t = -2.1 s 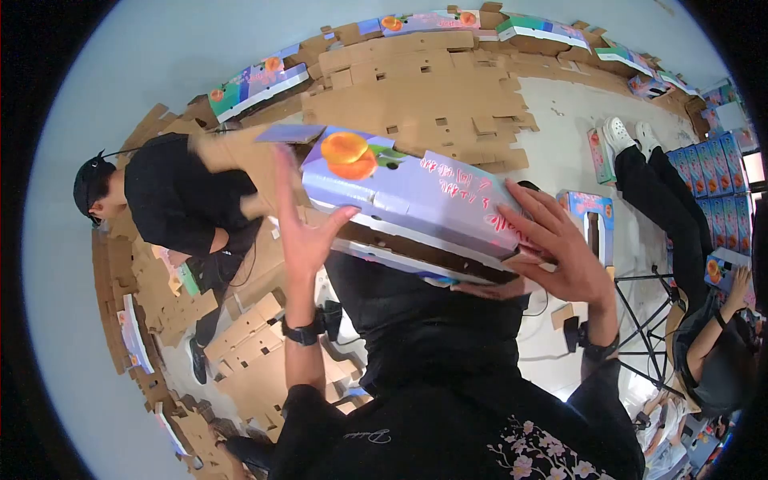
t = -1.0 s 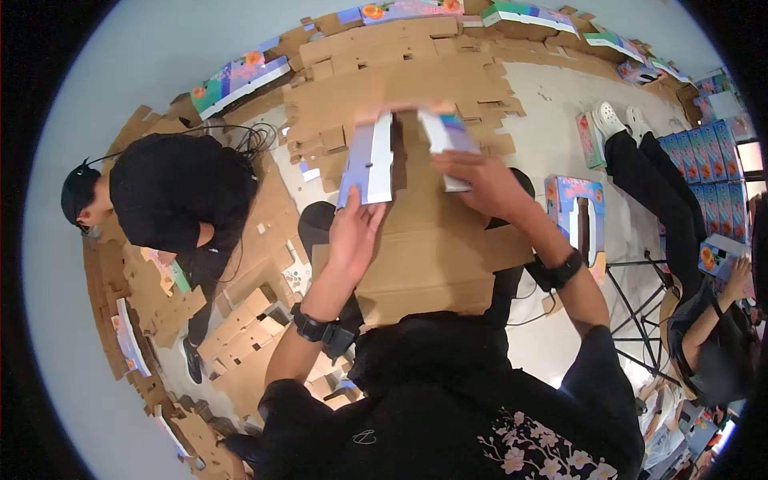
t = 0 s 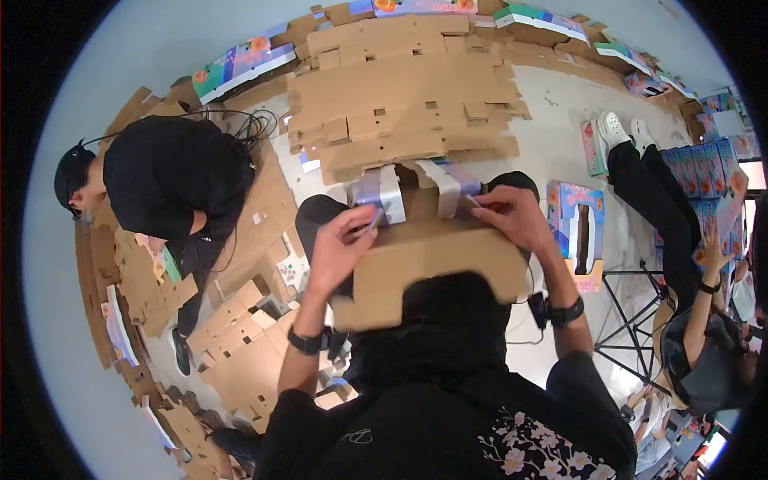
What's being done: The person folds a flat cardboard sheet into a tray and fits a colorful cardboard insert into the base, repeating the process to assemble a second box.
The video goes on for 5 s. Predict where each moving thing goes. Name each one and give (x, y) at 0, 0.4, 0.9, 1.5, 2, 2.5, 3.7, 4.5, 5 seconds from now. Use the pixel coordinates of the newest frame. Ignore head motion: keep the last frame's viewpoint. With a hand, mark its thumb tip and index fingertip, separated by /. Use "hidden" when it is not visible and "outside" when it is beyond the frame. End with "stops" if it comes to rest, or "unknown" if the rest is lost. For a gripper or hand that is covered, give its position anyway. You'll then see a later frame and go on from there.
colorful cardboard peach box: (420, 228) (418, 225) (412, 219) (413, 217) (411, 216) (411, 214) (577, 147) (574, 205) (562, 199)
left hand: (376, 236)/(372, 212) (386, 270)/(370, 241) (359, 271)/(341, 228) (364, 217)/(364, 207) (363, 213)/(368, 207) (364, 217)/(372, 207) (503, 267)/(502, 214) (352, 238)/(354, 229) unknown
right hand: (478, 214)/(479, 201) (462, 259)/(478, 240) (492, 248)/(488, 217) (463, 214)/(468, 197) (464, 214)/(468, 198) (465, 215)/(468, 200) (551, 206)/(579, 189) (555, 175)/(563, 170) unknown

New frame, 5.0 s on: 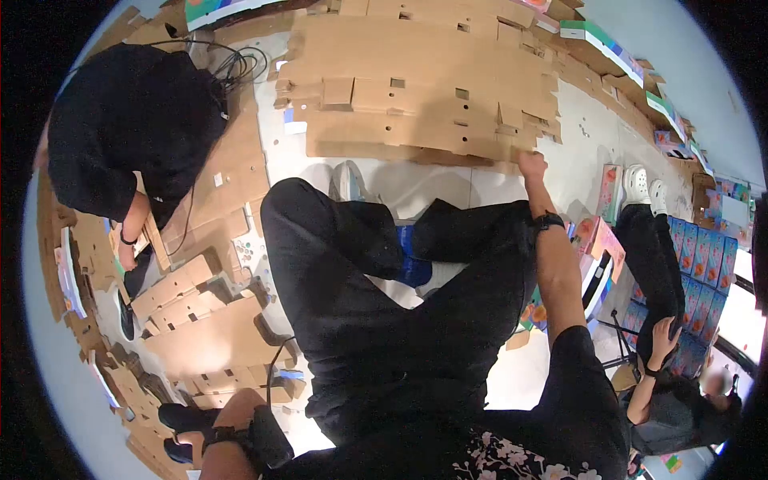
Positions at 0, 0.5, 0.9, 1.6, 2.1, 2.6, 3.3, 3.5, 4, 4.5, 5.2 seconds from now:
colorful cardboard peach box: (438, 89) (431, 87) (507, 253) (429, 313) (420, 278) (415, 295) (439, 290) (442, 308) (437, 309) (431, 285) (424, 272)

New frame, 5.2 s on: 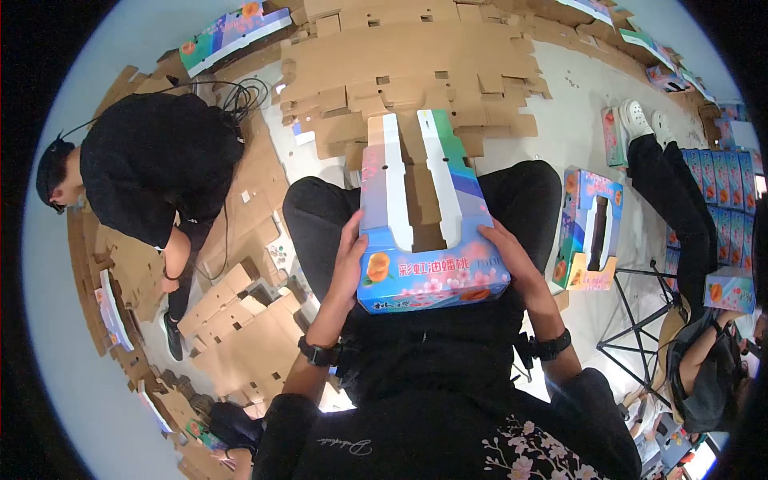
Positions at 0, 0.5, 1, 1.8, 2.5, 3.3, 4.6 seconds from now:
colorful cardboard peach box: (425, 218) (427, 136) (454, 203) (460, 157) (430, 217) (425, 203) (420, 204)
left hand: (367, 236)/(365, 213) (321, 194)/(248, 135) (332, 237)/(320, 171) (320, 101)/(370, 74) (352, 291)/(329, 261) (382, 261)/(371, 227) (366, 205)/(371, 197)
right hand: (482, 227)/(476, 213) (536, 264)/(555, 179) (597, 287)/(587, 200) (541, 167)/(546, 120) (522, 272)/(535, 232) (480, 250)/(486, 213) (477, 184)/(476, 178)

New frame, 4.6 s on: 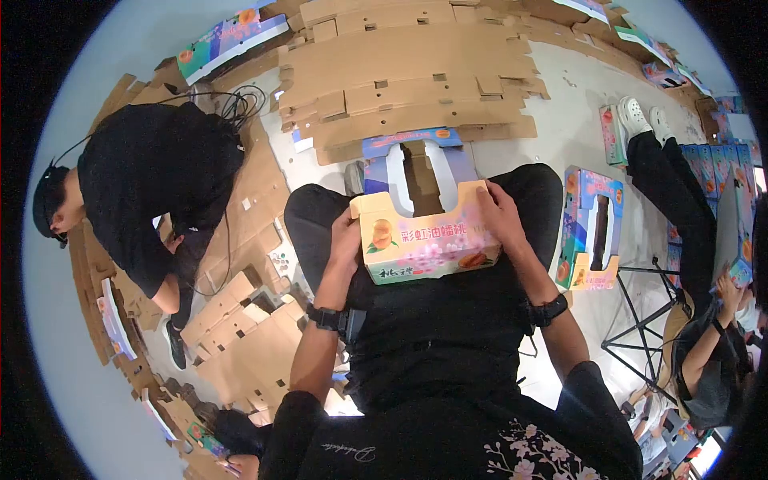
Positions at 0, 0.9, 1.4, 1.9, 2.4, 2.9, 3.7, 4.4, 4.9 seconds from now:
colorful cardboard peach box: (422, 210) (425, 208) (425, 209) (424, 210) (418, 175) (469, 207) (507, 153) (637, 208) (611, 234)
left hand: (368, 212)/(373, 204) (363, 202)/(374, 200) (363, 209)/(368, 200) (365, 213)/(369, 204) (357, 277)/(326, 221) (339, 345)/(303, 220) (347, 326)/(284, 186) (313, 263)/(312, 252) (312, 261)/(311, 259)
right hand: (480, 189)/(478, 183) (481, 189)/(478, 183) (479, 191)/(472, 188) (476, 198)/(474, 186) (544, 207)/(520, 194) (604, 176)/(580, 152) (501, 360)/(621, 269) (614, 232)/(648, 230) (588, 251)/(615, 249)

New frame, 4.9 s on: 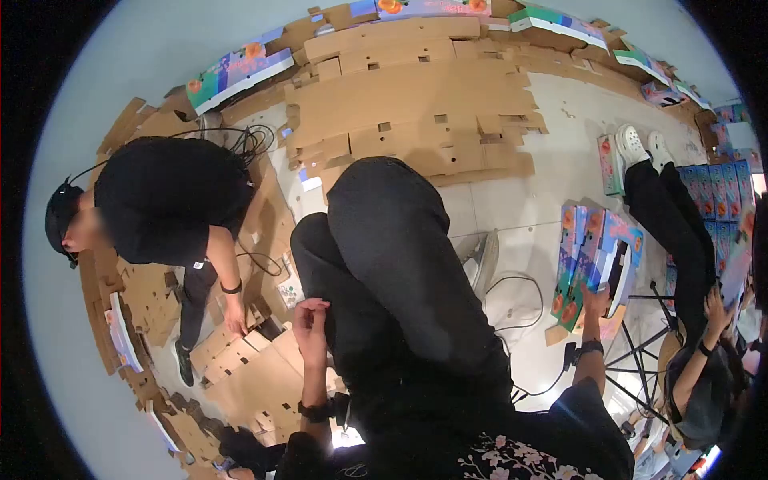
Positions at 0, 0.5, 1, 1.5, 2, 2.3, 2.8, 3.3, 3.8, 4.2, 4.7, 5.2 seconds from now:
colorful cardboard peach box: (410, 120) (410, 120) (410, 120) (410, 120) (410, 120) (410, 120) (407, 107) (393, 80) (367, 146) (431, 197) (419, 211) (420, 216)
left hand: (320, 305)/(319, 303) (319, 326)/(261, 289) (422, 285)/(378, 215) (386, 292)/(335, 230) (390, 260)/(351, 200) (385, 245)/(347, 191) (388, 241)/(348, 182) (397, 236)/(381, 188) (462, 153)/(456, 117) (390, 381)/(390, 350) (336, 326)/(331, 293) (381, 383)/(383, 344)
right hand: (582, 284)/(609, 281) (530, 246)/(551, 229) (538, 260)/(543, 243) (512, 226)/(516, 216) (513, 183)/(526, 177) (505, 159)/(523, 155) (503, 122)/(510, 136) (521, 96)/(486, 107) (350, 364)/(351, 349) (568, 303)/(587, 284) (579, 311)/(593, 292) (603, 379)/(598, 326)

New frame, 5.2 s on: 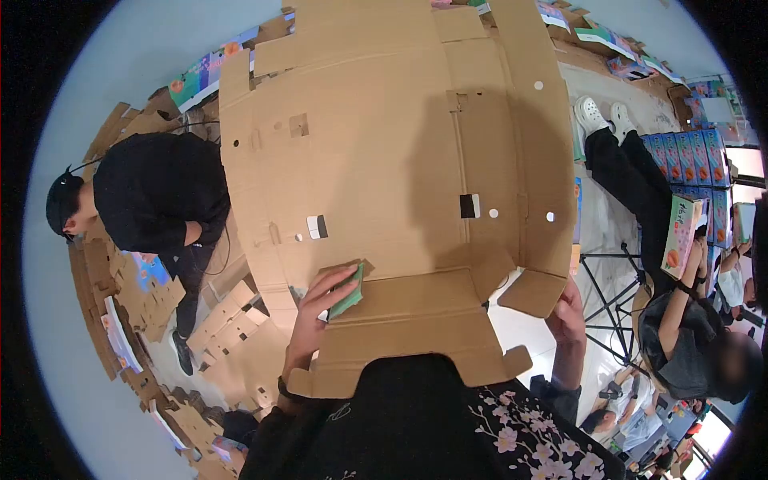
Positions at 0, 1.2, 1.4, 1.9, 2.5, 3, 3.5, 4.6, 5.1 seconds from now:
colorful cardboard peach box: (384, 180) (365, 184) (387, 185) (398, 195) (392, 189) (384, 182) (371, 171) (347, 97) (390, 159)
left hand: (359, 315)/(357, 279) (311, 319)/(268, 273) (348, 312)/(352, 264) (343, 330)/(348, 272) (321, 289)/(311, 243) (323, 258)/(310, 225) (231, 236)/(167, 190) (133, 162)/(166, 75) (314, 187)/(329, 163)
right hand: (552, 304)/(545, 261) (482, 276)/(447, 233) (493, 286)/(452, 250) (484, 322)/(487, 258) (499, 257)/(493, 219) (479, 226)/(479, 200) (552, 235)/(541, 148) (421, 205)/(487, 87) (474, 194)/(459, 149)

